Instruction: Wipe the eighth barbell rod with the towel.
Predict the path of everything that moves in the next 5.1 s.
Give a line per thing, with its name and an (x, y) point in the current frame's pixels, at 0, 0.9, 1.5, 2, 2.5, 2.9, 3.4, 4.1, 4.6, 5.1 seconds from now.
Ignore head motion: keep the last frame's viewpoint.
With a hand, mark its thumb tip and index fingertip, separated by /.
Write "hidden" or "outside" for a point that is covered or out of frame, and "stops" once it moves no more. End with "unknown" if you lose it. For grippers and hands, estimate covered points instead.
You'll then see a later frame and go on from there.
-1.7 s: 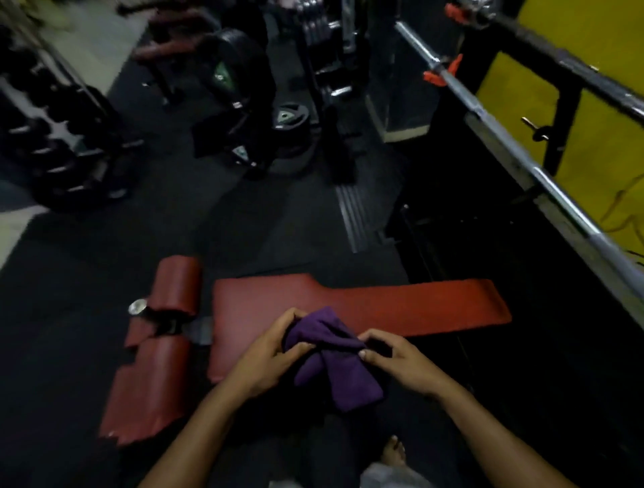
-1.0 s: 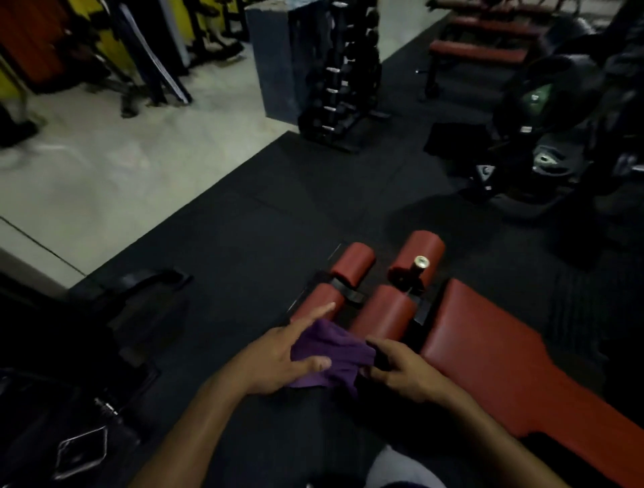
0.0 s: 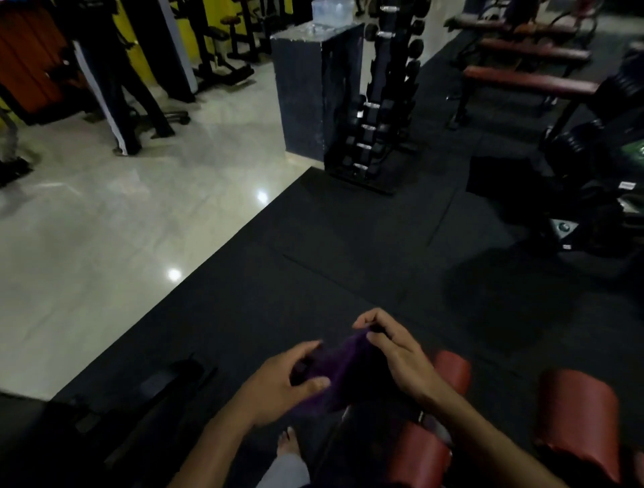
purple towel with black trim: (344, 372) (511, 221) (641, 223) outside outside outside hidden hidden hidden outside
left hand: (330, 373)/(331, 342) (513, 205)/(512, 208) (636, 189)/outside outside outside outside outside outside outside outside
right hand: (364, 329)/(352, 324) (526, 217)/(528, 226) outside outside outside outside unknown

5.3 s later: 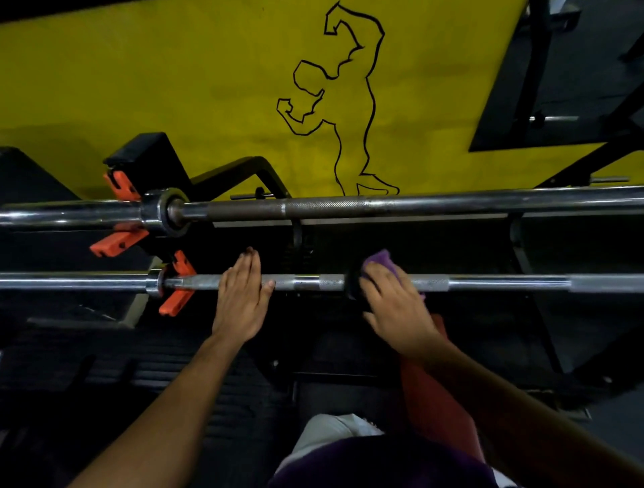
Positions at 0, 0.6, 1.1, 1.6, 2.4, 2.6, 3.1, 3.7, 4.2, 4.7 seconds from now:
purple towel with black trim: (380, 276) (382, 295) (457, 323) (468, 272) (345, 282) (350, 286) (398, 289) (322, 288) (314, 285) (249, 285)
left hand: (268, 279)/(253, 253) (268, 279)/(252, 252) (269, 278)/(253, 254) (268, 279)/(255, 254) (268, 279)/(256, 252) (269, 279)/(257, 252) (264, 279)/(251, 254) (246, 280)/(233, 254) (183, 274)/(171, 261) (179, 272)/(168, 258)
right hand: (370, 318)/(368, 282) (323, 289)/(336, 267) (473, 317)/(469, 301) (518, 203)/(531, 212) (377, 306)/(376, 298) (319, 274)/(343, 257) (412, 309)/(402, 282) (331, 311)/(314, 263) (314, 304)/(318, 268) (272, 299)/(253, 259)

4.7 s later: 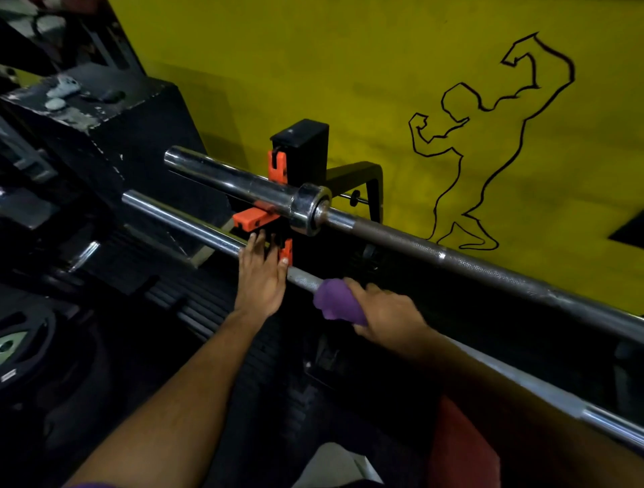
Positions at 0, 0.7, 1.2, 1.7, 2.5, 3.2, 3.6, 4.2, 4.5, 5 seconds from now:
purple towel with black trim: (341, 301) (312, 289) (339, 301) (322, 297) (354, 302) (327, 299) (299, 296) (261, 251) (261, 251) (258, 233)
left hand: (281, 259)/(275, 241) (276, 256)/(269, 235) (279, 256)/(273, 234) (253, 254)/(272, 236) (237, 259)/(260, 238) (229, 258)/(257, 244) (218, 253)/(252, 243) (204, 248)/(230, 235) (202, 249)/(225, 234) (201, 244)/(224, 234)
right hand: (358, 326)/(354, 277) (329, 314)/(326, 267) (337, 318)/(346, 280) (321, 342)/(312, 293) (367, 313)/(361, 294) (336, 290)/(337, 288) (288, 293)/(304, 294) (246, 259)/(264, 265) (250, 255)/(275, 260) (246, 230)/(263, 233)

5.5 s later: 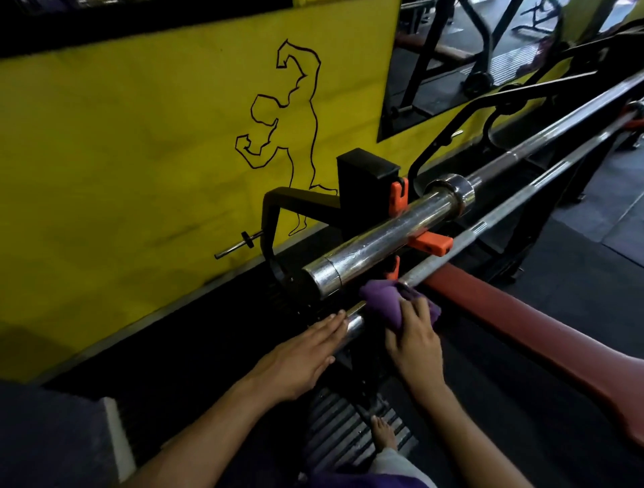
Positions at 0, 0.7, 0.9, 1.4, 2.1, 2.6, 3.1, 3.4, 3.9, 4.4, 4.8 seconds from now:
purple towel with black trim: (394, 304) (385, 335) (381, 337) (357, 303) (351, 305) (359, 313) (360, 326) (337, 337) (332, 336) (383, 364) (316, 333)
left hand: (334, 354)/(348, 318) (335, 354)/(347, 317) (334, 353)/(346, 316) (313, 372)/(327, 332) (284, 399)/(302, 353) (268, 408)/(288, 364) (270, 406)/(289, 362) (269, 407)/(289, 362) (271, 405)/(290, 361) (285, 331)/(307, 318) (342, 313)/(354, 307)
right hand: (384, 330)/(392, 301) (395, 314)/(371, 304) (400, 310)/(373, 309) (357, 323)/(362, 298) (322, 326)/(332, 314) (301, 328)/(317, 315) (372, 314)/(382, 312) (364, 331)/(342, 318) (360, 318)/(341, 313) (375, 364)/(377, 349) (283, 343)/(313, 314)

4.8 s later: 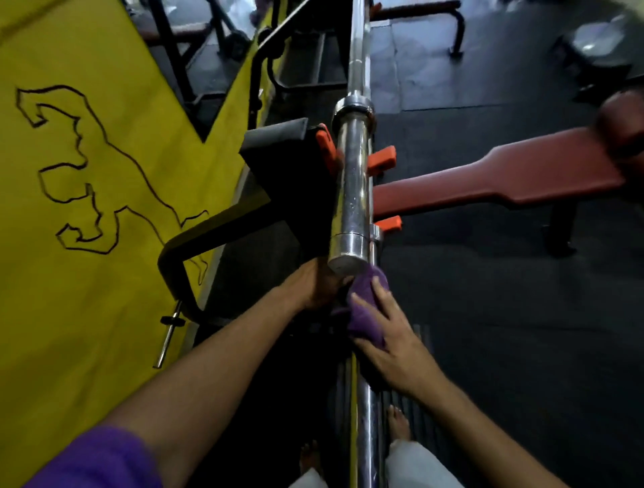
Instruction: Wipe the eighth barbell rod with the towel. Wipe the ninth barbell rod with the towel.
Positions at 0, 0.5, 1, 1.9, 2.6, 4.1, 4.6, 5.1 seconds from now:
purple towel with black trim: (366, 306) (352, 327) (354, 318) (352, 440) (366, 455) outside outside outside
left hand: (347, 282)/(347, 270) (357, 272)/(359, 259) (368, 277)/(371, 250) (368, 276)/(374, 246) (369, 278)/(374, 248) (368, 278)/(374, 249) (440, 324)/(437, 288) outside
right hand: (352, 342)/(347, 296) (331, 373)/(336, 317) (339, 357)/(355, 299) (332, 465)/(387, 399) (347, 464)/(360, 423) outside/(361, 457) outside/(510, 460) outside

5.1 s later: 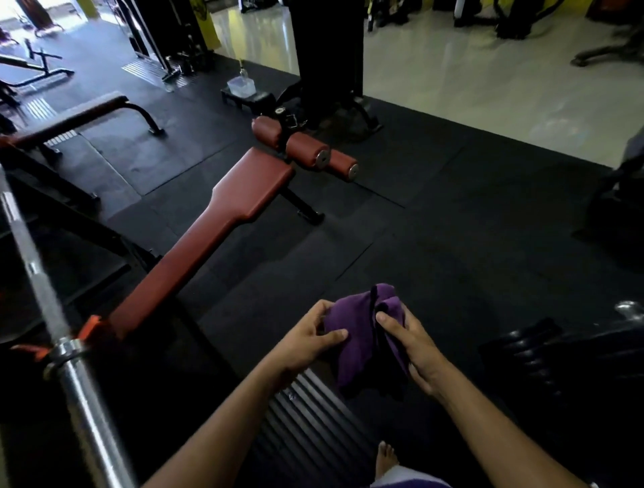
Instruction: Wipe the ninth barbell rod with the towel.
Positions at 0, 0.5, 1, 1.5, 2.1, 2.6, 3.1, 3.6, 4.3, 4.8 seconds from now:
purple towel with black trim: (364, 336) (386, 268) (401, 194) (426, 137) (402, 74) (390, 48) (344, 21) (293, 16) (247, 24) (209, 21)
left hand: (349, 328)/(347, 310) (360, 259)/(360, 241) (402, 190)/(400, 178) (415, 137)/(427, 122) (395, 80)/(390, 78) (377, 49)/(375, 49) (342, 25)/(335, 37) (284, 6)/(284, 13) (234, 36)/(230, 38) (192, 34)/(189, 36)
right hand: (376, 312)/(376, 299) (409, 260)/(407, 249) (405, 186)/(403, 179) (432, 132)/(430, 121) (406, 68)/(410, 64) (390, 37)/(391, 33) (343, 8)/(344, 8) (298, 7)/(296, 19) (245, 19)/(245, 21) (204, 15)/(206, 15)

